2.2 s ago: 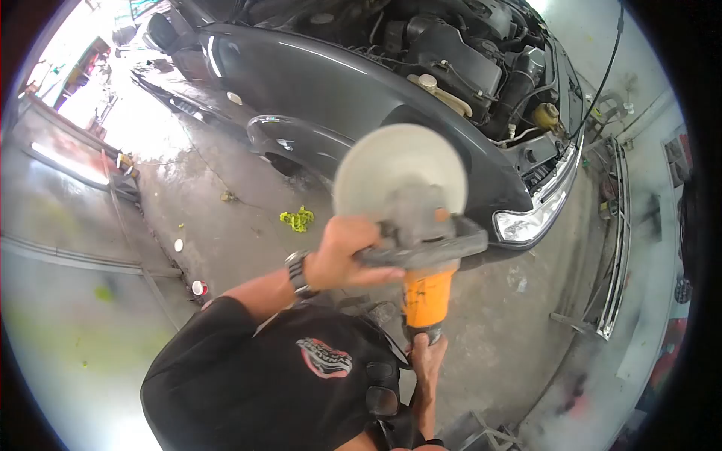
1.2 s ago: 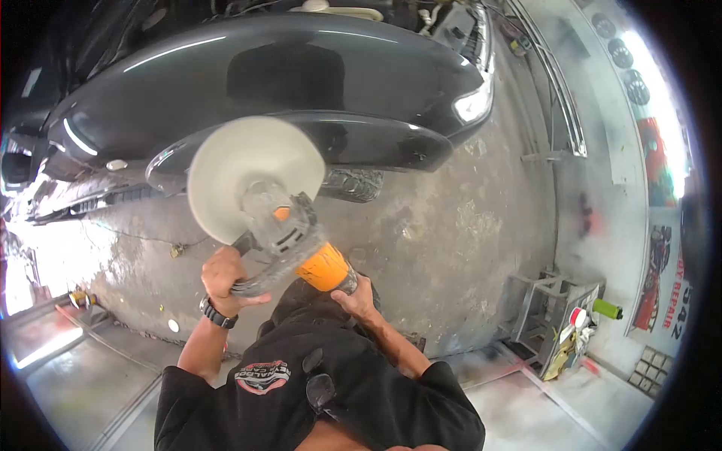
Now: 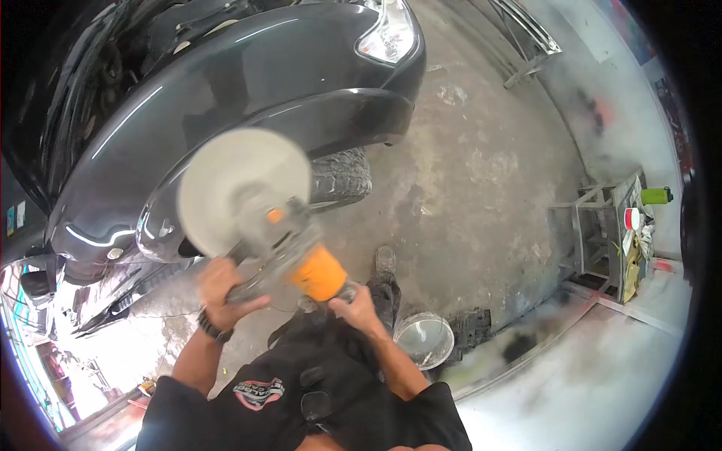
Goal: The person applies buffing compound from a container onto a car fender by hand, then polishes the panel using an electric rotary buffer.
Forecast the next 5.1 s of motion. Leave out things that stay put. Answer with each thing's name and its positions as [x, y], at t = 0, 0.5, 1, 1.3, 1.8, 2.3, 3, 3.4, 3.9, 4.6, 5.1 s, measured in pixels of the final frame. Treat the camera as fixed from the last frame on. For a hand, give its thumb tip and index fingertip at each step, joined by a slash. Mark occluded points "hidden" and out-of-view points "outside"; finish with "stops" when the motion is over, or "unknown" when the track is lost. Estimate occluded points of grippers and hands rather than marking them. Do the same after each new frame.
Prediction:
orange rotary buffer with white pad: [280, 231] [351, 205] [417, 187] [380, 194] [219, 269] [306, 222] [287, 221] [193, 279] [210, 280] [184, 296] [190, 300]
left hand: [274, 297]/[239, 286] [371, 251]/[344, 237] [462, 186]/[441, 175] [423, 227]/[398, 214] [232, 329]/[206, 324] [331, 284]/[305, 277] [272, 295]/[235, 284] [170, 336]/[165, 325] [192, 341]/[181, 332] [169, 331]/[177, 329] [174, 322]/[187, 325]
right hand: [329, 299]/[331, 286] [361, 273]/[356, 275] [420, 234]/[392, 247] [368, 266]/[346, 271] [258, 316]/[255, 306] [307, 287]/[293, 276] [325, 295]/[322, 280] [256, 322]/[264, 315] [278, 323]/[284, 310] [229, 328]/[245, 312] [223, 321]/[236, 307]

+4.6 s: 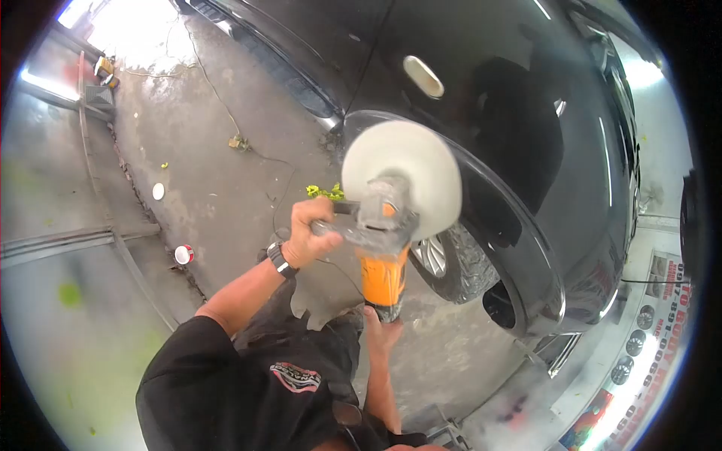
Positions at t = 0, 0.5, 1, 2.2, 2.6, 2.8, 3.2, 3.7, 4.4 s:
orange rotary buffer with white pad: [386, 228] [327, 184] [412, 257] [326, 184] [317, 168] [338, 182] [337, 180] [311, 169] [350, 204]
left hand: [344, 241]/[327, 227] [286, 168]/[280, 181] [385, 306]/[361, 283] [283, 170]/[288, 184] [278, 152]/[283, 166] [294, 173]/[294, 182] [295, 175]/[296, 184] [282, 150]/[282, 165] [304, 200]/[297, 204]
right hand: [365, 305]/[381, 303] [325, 250]/[346, 255] [391, 320]/[414, 316] [328, 236]/[351, 245] [314, 221]/[339, 232] [333, 254]/[356, 258] [335, 252]/[357, 255] [306, 209]/[325, 226] [345, 278]/[363, 285]

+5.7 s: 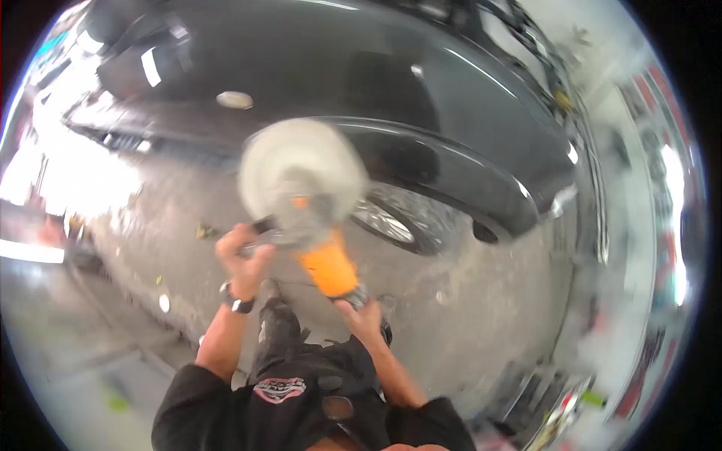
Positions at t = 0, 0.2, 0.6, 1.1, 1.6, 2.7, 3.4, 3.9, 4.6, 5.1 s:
orange rotary buffer with white pad: [309, 220] [318, 225] [480, 269] [543, 306] [580, 313] [547, 363] [519, 392] [583, 325] [596, 288] [586, 241]
left hand: [280, 249]/[258, 248] [295, 254]/[263, 251] [500, 315]/[495, 306] [568, 331]/[554, 319] [588, 341]/[582, 328] [550, 360]/[549, 370] [519, 397]/[509, 403] [602, 325]/[593, 338] [613, 292]/[605, 296] [610, 244]/[605, 250]
right hand: [337, 302]/[349, 297] [331, 304]/[341, 301] [447, 328]/[424, 321] [506, 354]/[483, 347] [562, 344]/[540, 341] [544, 360]/[536, 370] [575, 323]/[571, 327] [581, 322]/[569, 322] [593, 303]/[586, 311] [579, 266]/[570, 271]

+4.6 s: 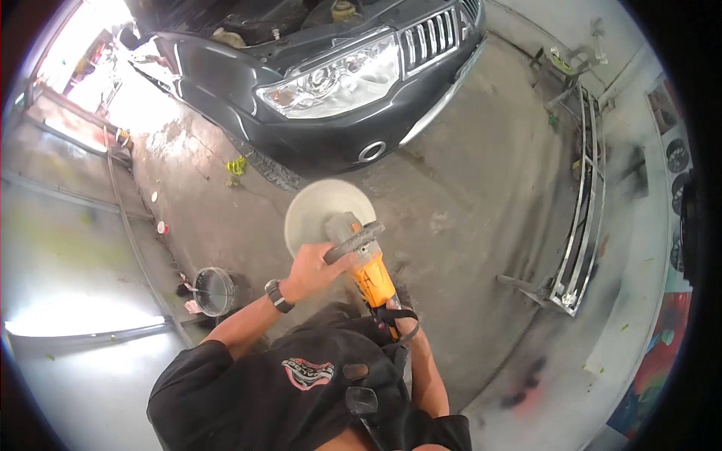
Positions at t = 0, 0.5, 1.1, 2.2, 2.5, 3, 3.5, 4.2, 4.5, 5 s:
orange rotary buffer with white pad: [354, 248] [386, 181] [401, 163] [442, 142] [448, 125] [455, 127] [444, 146] [338, 196] [312, 204] [356, 182]
left hand: [355, 257]/[342, 259] [401, 178]/[383, 185] [437, 171]/[417, 167] [475, 137]/[459, 131] [468, 113]/[450, 111] [480, 114]/[462, 111] [478, 137]/[461, 129] [357, 200]/[342, 197] [308, 210]/[293, 212] [348, 181]/[337, 183]
right hand: [390, 299]/[380, 308] [402, 235]/[401, 246] [391, 216]/[370, 220] [439, 183]/[419, 188] [454, 165]/[437, 182] [459, 167]/[439, 183] [443, 178]/[422, 182] [347, 247]/[337, 255] [332, 255]/[337, 262] [383, 243]/[382, 252]

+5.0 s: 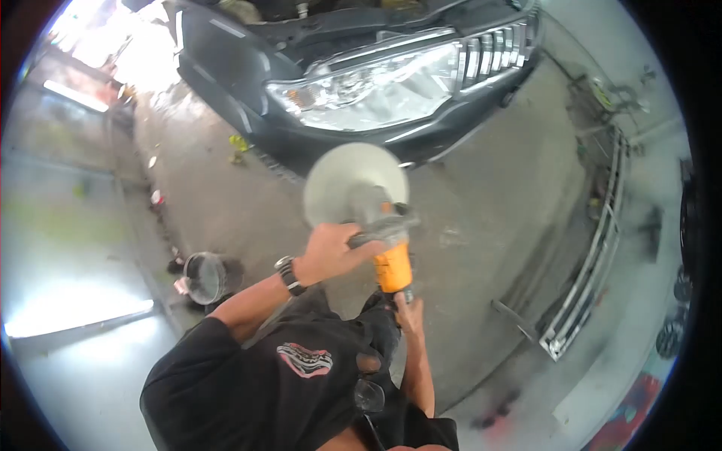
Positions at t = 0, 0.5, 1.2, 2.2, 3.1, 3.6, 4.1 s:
orange rotary buffer with white pad: [379, 225] [226, 251] [103, 353] [86, 255] [66, 147] [70, 121] [73, 105]
black power cord: [439, 222] [439, 222] [247, 270] [101, 201] [116, 182] [140, 175] [131, 101]
left hand: [375, 246]/[359, 241] [180, 275]/[172, 287] [87, 376]/[101, 383] [77, 262]/[84, 268] [57, 155]/[58, 157] [57, 131]/[58, 132] [67, 109]/[69, 110]
right hand: [395, 292]/[391, 295] [320, 295]/[331, 306] [271, 270]/[278, 297] [62, 197]/[65, 201] [135, 136]/[135, 153] [174, 113]/[168, 115] [127, 62]/[126, 65]

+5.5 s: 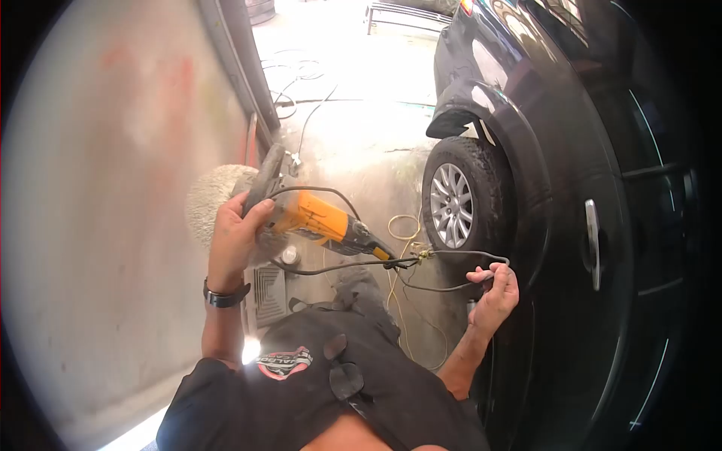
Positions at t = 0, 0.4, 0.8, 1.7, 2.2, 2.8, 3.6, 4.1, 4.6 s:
orange rotary buffer with white pad: [293, 214] [249, 86] [276, 18] outside outside outside outside outside outside
black power cord: [395, 266] [330, 98] [325, 18] outside outside outside outside outside outside
left hand: [269, 202]/[275, 199] [226, 79]/[229, 81] [258, 13]/[259, 16] outside outside outside outside outside outside
right hand: [505, 265]/[492, 268] [398, 67]/[392, 78] [360, 4]/[358, 9] outside outside outside outside outside outside

